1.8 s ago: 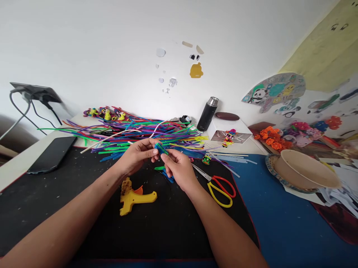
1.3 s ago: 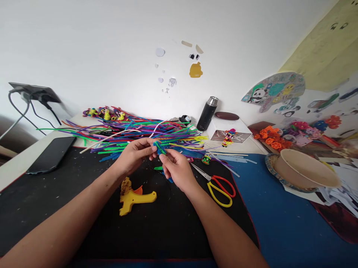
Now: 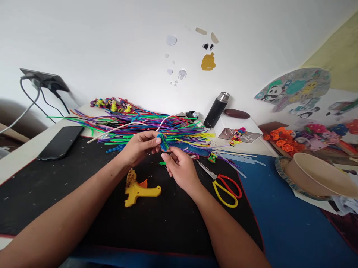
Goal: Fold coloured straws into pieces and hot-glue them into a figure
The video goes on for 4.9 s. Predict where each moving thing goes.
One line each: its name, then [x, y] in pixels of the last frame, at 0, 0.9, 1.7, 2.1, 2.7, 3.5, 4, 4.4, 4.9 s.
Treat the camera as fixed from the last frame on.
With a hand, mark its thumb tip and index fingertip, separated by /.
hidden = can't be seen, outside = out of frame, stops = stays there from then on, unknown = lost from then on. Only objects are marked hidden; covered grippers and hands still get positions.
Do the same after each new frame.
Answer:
yellow hot glue gun: [136, 191] [131, 191] [168, 147] [179, 143] [181, 144] [180, 144] [179, 145] [180, 144] [182, 143]
blue and green straw figure: [163, 142] [151, 129] [149, 129] [157, 136] [159, 137] stops
left hand: [162, 139]/[160, 140] [148, 126]/[146, 130] [147, 125]/[147, 128] [157, 136]/[156, 134] [158, 137]/[156, 135] stops
right hand: [162, 154]/[160, 154] [134, 202]/[137, 186] [167, 148]/[161, 154] [176, 143]/[171, 152] [176, 143]/[173, 159] [175, 144]/[174, 161] [174, 144]/[173, 160] [175, 144]/[174, 160] [177, 143]/[176, 163]

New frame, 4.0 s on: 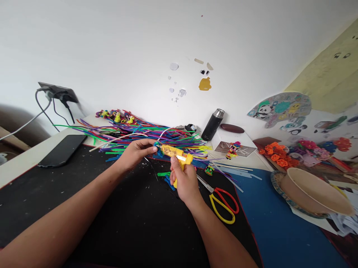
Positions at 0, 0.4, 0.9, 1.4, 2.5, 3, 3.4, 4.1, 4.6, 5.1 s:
blue and green straw figure: [158, 149] [158, 148] [160, 149] [158, 148] [156, 146] [156, 145] [157, 145] [156, 145] [155, 144] [154, 142]
left hand: [159, 149]/[158, 146] [159, 149]/[158, 146] [159, 149]/[158, 146] [159, 148]/[157, 146] [157, 146]/[156, 143] [157, 146]/[155, 143] [157, 146]/[155, 142] [157, 146]/[155, 142] [155, 144]/[153, 141] [153, 143]/[151, 140]

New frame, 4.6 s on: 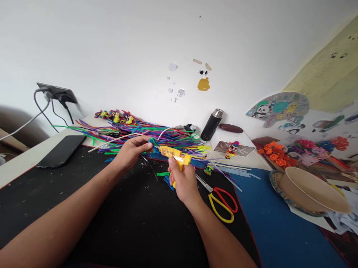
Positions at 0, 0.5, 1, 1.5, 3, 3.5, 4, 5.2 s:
blue and green straw figure: [154, 144] [153, 142] [152, 140] [151, 139] [164, 156] [167, 155] [165, 155] [159, 148]
left hand: [154, 145]/[152, 141] [152, 143]/[150, 140] [150, 141]/[148, 140] [148, 139]/[146, 138] [160, 150]/[161, 153] [160, 150]/[165, 148] [163, 155]/[163, 154] [158, 147]/[157, 144]

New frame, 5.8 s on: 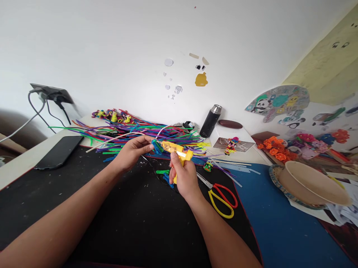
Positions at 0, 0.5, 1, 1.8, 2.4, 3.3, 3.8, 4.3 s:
yellow hot glue gun: [178, 152] [177, 152] [177, 152] [177, 152] [176, 152] [176, 153] [158, 167] [171, 158]
blue and green straw figure: [157, 147] [155, 144] [153, 143] [151, 140] [150, 139] [149, 138] [131, 125] [148, 138]
left hand: [156, 146]/[156, 143] [153, 144]/[152, 140] [151, 142]/[150, 138] [147, 139]/[146, 136] [147, 139]/[145, 136] [145, 138]/[143, 134] [131, 126]/[126, 128] [145, 138]/[144, 135]
right hand: [173, 151]/[171, 169] [173, 151]/[171, 169] [172, 151]/[171, 169] [172, 151]/[171, 170] [171, 151]/[170, 171] [169, 152]/[170, 168] [151, 171]/[155, 174] [162, 160]/[162, 172]

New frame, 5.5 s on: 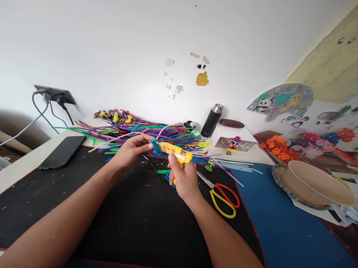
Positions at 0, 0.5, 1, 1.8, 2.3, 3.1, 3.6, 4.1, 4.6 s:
yellow hot glue gun: [177, 153] [177, 153] [176, 153] [150, 177] [137, 189] [134, 197] stops
blue and green straw figure: [156, 147] [154, 145] [153, 143] [141, 131] [142, 131] [145, 135] [147, 136] [154, 144] [165, 157]
folded blue straw piece: [168, 179] [168, 179] [168, 179] [168, 179] [168, 179] [168, 179] [168, 179] [165, 161] [170, 159]
left hand: [155, 145]/[155, 143] [152, 144]/[151, 139] [152, 142]/[151, 138] [139, 131]/[135, 130] [139, 131]/[136, 130] [142, 133]/[141, 132] [144, 135]/[143, 135] [153, 142]/[151, 140] [165, 156]/[163, 155]
right hand: [170, 154]/[169, 170] [169, 154]/[169, 170] [168, 155]/[169, 171] [145, 180]/[153, 180] [131, 204]/[140, 189] [169, 168]/[167, 171] [170, 177]/[171, 179] [168, 163]/[168, 166] [169, 156]/[171, 160]

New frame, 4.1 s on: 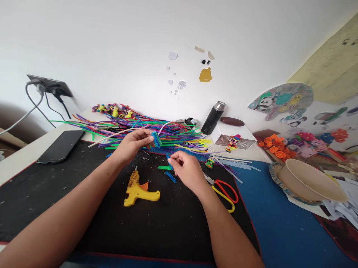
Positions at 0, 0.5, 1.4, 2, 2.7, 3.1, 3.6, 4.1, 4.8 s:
blue and green straw figure: [157, 140] [167, 154] [169, 155] [169, 154] [169, 154] [172, 154] [168, 154] [156, 139] [162, 144]
folded blue straw piece: [168, 158] [175, 156] [173, 156] [173, 157] [172, 155] [174, 155] [170, 156] [157, 140] [163, 146]
left hand: [156, 138]/[154, 136] [168, 153]/[166, 151] [171, 153]/[168, 152] [168, 152]/[168, 150] [169, 151]/[170, 150] [169, 154]/[170, 149] [168, 152]/[166, 146] [156, 136]/[150, 130] [163, 143]/[158, 135]
right hand: [170, 160]/[170, 162] [172, 152]/[174, 156] [170, 155]/[172, 158] [170, 154]/[173, 160] [171, 153]/[173, 160] [174, 150]/[175, 157] [172, 151]/[174, 162] [166, 164]/[168, 165] [166, 169]/[165, 170]

